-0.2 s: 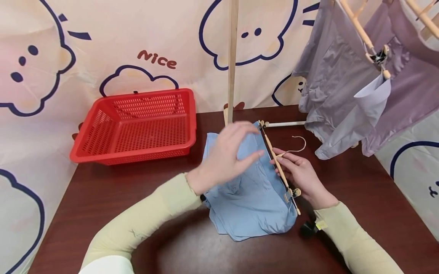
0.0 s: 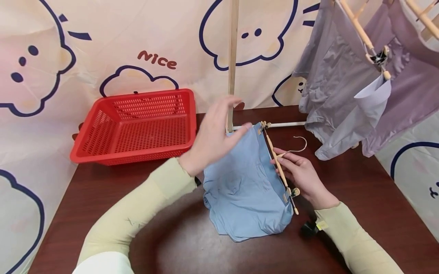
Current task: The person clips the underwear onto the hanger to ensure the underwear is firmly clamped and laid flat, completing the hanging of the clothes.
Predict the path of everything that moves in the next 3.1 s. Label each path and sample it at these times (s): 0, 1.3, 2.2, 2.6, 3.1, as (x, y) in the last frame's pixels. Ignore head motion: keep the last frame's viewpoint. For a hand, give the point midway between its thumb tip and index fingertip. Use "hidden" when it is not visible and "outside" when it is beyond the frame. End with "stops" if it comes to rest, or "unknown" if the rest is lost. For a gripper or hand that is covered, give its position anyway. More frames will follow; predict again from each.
light blue underwear: (246, 183) (259, 164) (281, 113) (278, 86) (282, 69)
wooden clip hanger: (277, 162) (285, 138) (298, 82) (298, 39) (298, 23)
left hand: (242, 112) (230, 55) stops
right hand: (271, 155) (277, 124) (291, 68) (292, 24) (289, 4)

